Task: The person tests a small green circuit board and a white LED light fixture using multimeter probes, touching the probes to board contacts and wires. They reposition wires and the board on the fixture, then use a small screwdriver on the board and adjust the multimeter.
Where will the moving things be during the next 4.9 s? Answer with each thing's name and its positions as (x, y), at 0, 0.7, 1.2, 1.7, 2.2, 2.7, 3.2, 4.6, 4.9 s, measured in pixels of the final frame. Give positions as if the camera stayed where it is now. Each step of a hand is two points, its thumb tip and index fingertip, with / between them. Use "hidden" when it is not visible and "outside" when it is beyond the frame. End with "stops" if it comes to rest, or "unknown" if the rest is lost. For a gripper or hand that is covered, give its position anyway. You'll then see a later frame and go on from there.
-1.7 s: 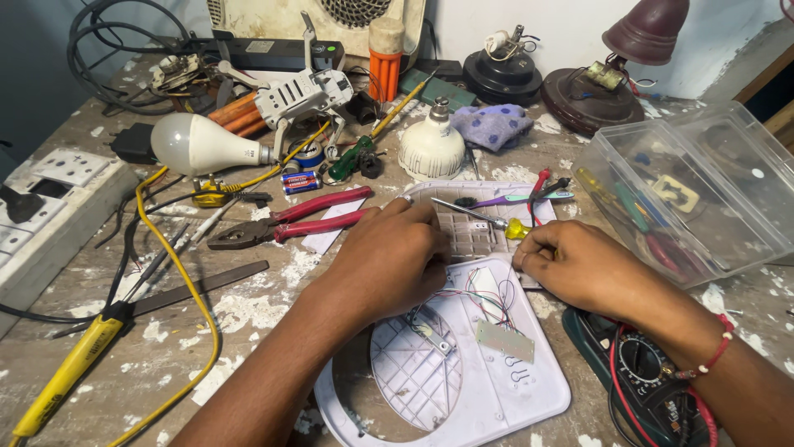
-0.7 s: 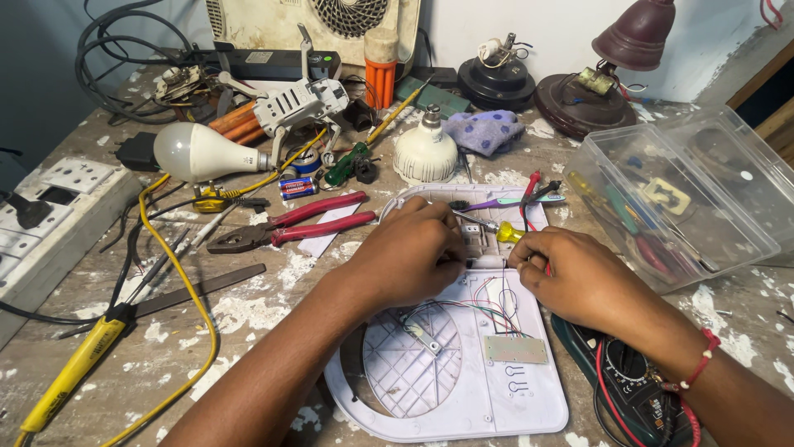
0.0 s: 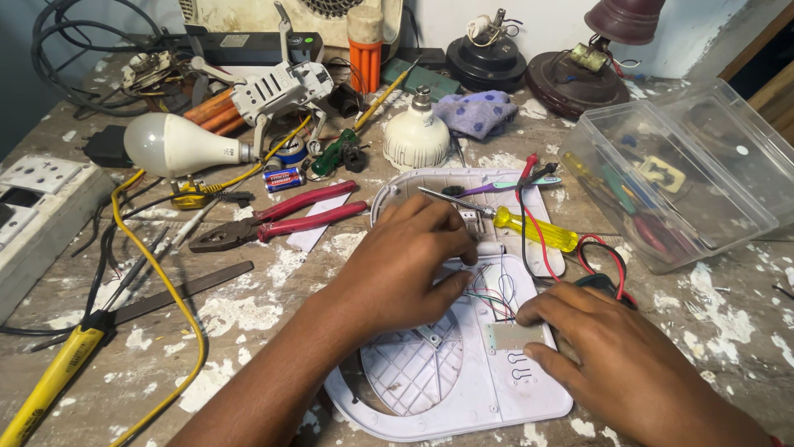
small green and beige circuit board: (515, 337) (519, 331) (514, 324) (517, 309) (517, 298) (522, 284) (516, 279) (526, 299) (521, 299)
left hand: (461, 284)/(466, 262) (474, 348)/(503, 315) (482, 346)/(494, 315) (479, 335)/(486, 307) (484, 335)/(486, 307) (475, 296)/(497, 263) (476, 307)/(501, 242) (493, 297)/(498, 276) (491, 292)/(494, 276)
right hand: (533, 358)/(534, 319) (545, 353)/(531, 317) (552, 345)/(539, 321) (552, 321)/(536, 295) (548, 290)/(537, 263) (550, 269)/(541, 245) (544, 262)/(535, 241) (537, 301)/(535, 257) (530, 305)/(540, 266)

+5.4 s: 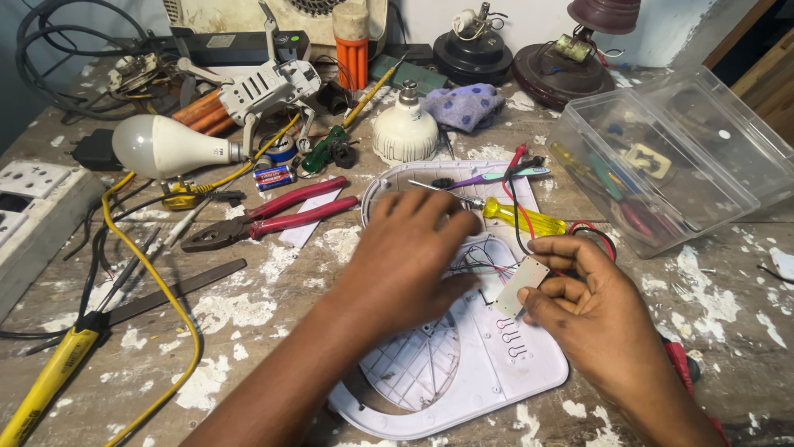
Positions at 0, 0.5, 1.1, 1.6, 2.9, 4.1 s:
small green and beige circuit board: (521, 287) (516, 288) (513, 288) (516, 302) (524, 295) (518, 304)
left hand: (474, 284)/(470, 227) (390, 321)/(388, 258) (417, 299)/(415, 253) (448, 299)/(440, 240) (468, 279)/(470, 264) (482, 269)/(480, 257)
right hand: (523, 299)/(531, 255) (523, 292)/(538, 248) (526, 293)/(531, 263) (523, 309)/(526, 275) (530, 303)/(535, 261) (530, 306)/(534, 273)

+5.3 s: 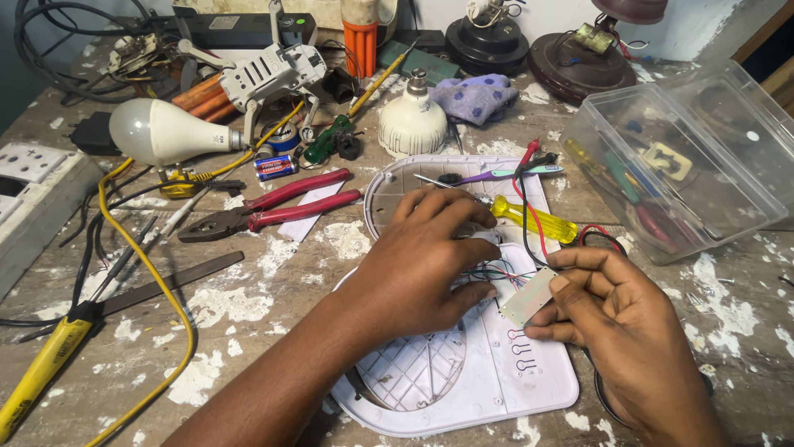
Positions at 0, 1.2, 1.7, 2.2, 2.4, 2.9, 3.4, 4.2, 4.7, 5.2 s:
small green and beige circuit board: (530, 297) (519, 284) (531, 276) (539, 289) (542, 293) (538, 301) (532, 295) (530, 315) (527, 317) (539, 311)
left hand: (486, 296)/(492, 256) (487, 274)/(508, 220) (488, 278)/(512, 226) (478, 288)/(506, 237) (479, 292)/(505, 251) (498, 307)/(509, 268) (490, 297)/(512, 272) (494, 297)/(509, 267) (477, 304)/(515, 284) (493, 302)/(526, 282)
right hand: (560, 284)/(552, 268) (542, 297)/(553, 279) (552, 300)/(561, 297) (554, 316)/(561, 309) (556, 327)/(563, 308) (551, 336)/(565, 273) (527, 311)/(550, 309) (529, 335)/(545, 326) (530, 338)/(548, 329) (543, 323)/(556, 316)

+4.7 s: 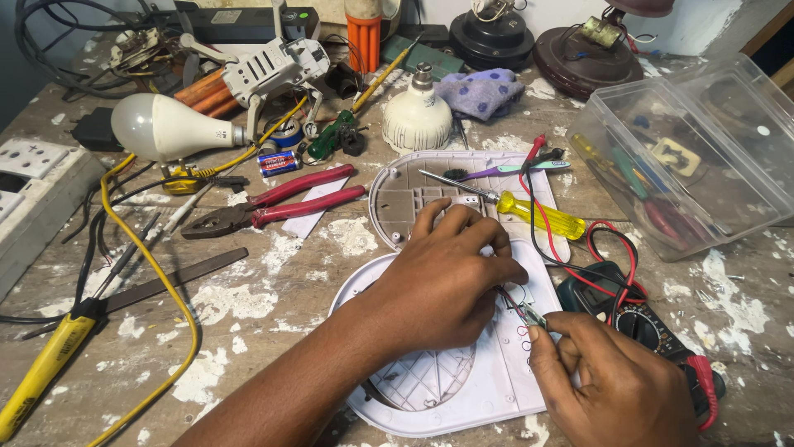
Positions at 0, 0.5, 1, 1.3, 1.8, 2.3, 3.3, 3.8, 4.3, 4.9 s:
small green and beige circuit board: (531, 315) (544, 309) (543, 309) (543, 306) (541, 300) (542, 294) (535, 321) (540, 330) stops
left hand: (482, 301)/(520, 281) (498, 299)/(531, 280) (476, 296)/(508, 263) (478, 292)/(505, 269) (473, 297)/(506, 284) (496, 315)/(502, 288) (502, 317)/(509, 300) (499, 319)/(509, 308) (491, 322)/(507, 311) (482, 323)/(499, 311)
right hand: (535, 336)/(553, 327) (547, 321)/(561, 314) (548, 321)/(562, 316) (551, 315)/(562, 309) (550, 310)/(560, 293) (554, 304)/(558, 254) (559, 341)/(559, 314) (560, 364)/(560, 344) (563, 372)/(565, 359) (561, 371)/(563, 358)

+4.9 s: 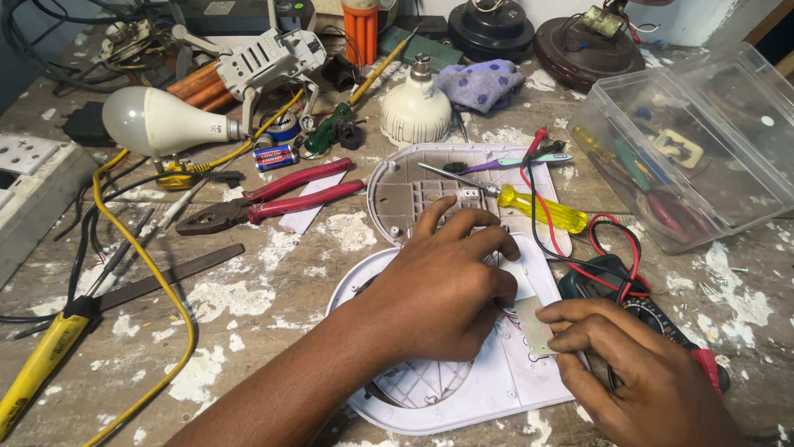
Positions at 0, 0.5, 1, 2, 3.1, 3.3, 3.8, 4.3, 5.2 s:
small green and beige circuit board: (535, 327) (533, 333) (538, 333) (542, 328) (552, 340) (550, 337) (544, 331) (539, 331) (543, 338)
left hand: (483, 319)/(499, 307) (484, 321)/(503, 309) (487, 324)/(506, 312) (491, 328)/(507, 306) (492, 330)/(508, 303) stops
right hand: (561, 366)/(563, 353) (538, 377)/(548, 340) (549, 380)/(552, 353) (559, 382)/(559, 349) (569, 392)/(572, 357) (568, 388)/(568, 356) (559, 381)/(564, 348) (557, 382)/(559, 350) (564, 388)/(566, 358)

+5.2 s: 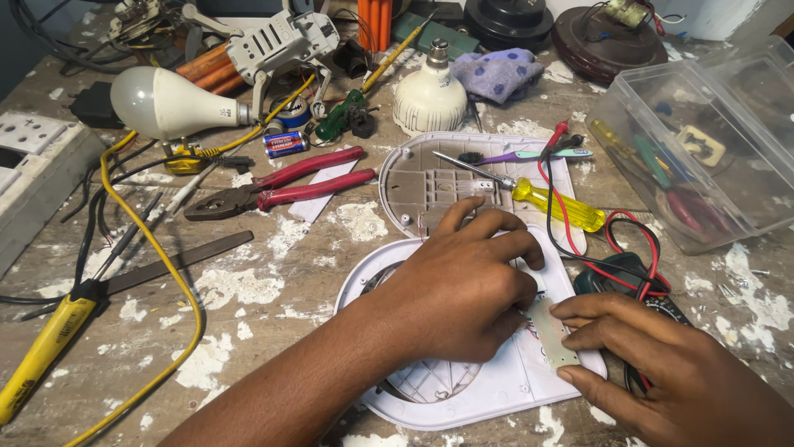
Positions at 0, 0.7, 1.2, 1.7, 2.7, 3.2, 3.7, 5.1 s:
small green and beige circuit board: (552, 333) (550, 329) (549, 331) (549, 331) (540, 330) (534, 329) (516, 323) (521, 313)
left hand: (507, 322)/(518, 309) (509, 319)/(520, 303) (507, 324)/(521, 307) (503, 327)/(518, 304) (506, 369)/(543, 343) (488, 360)/(517, 336) (463, 343)/(499, 326) (465, 339)/(507, 322)
right hand: (572, 383)/(575, 353) (569, 379)/(572, 350) (570, 384)/(565, 350) (579, 385)/(564, 346) (619, 380)/(564, 352) (704, 346)/(660, 298) (692, 324)/(696, 306) (673, 305)/(686, 283)

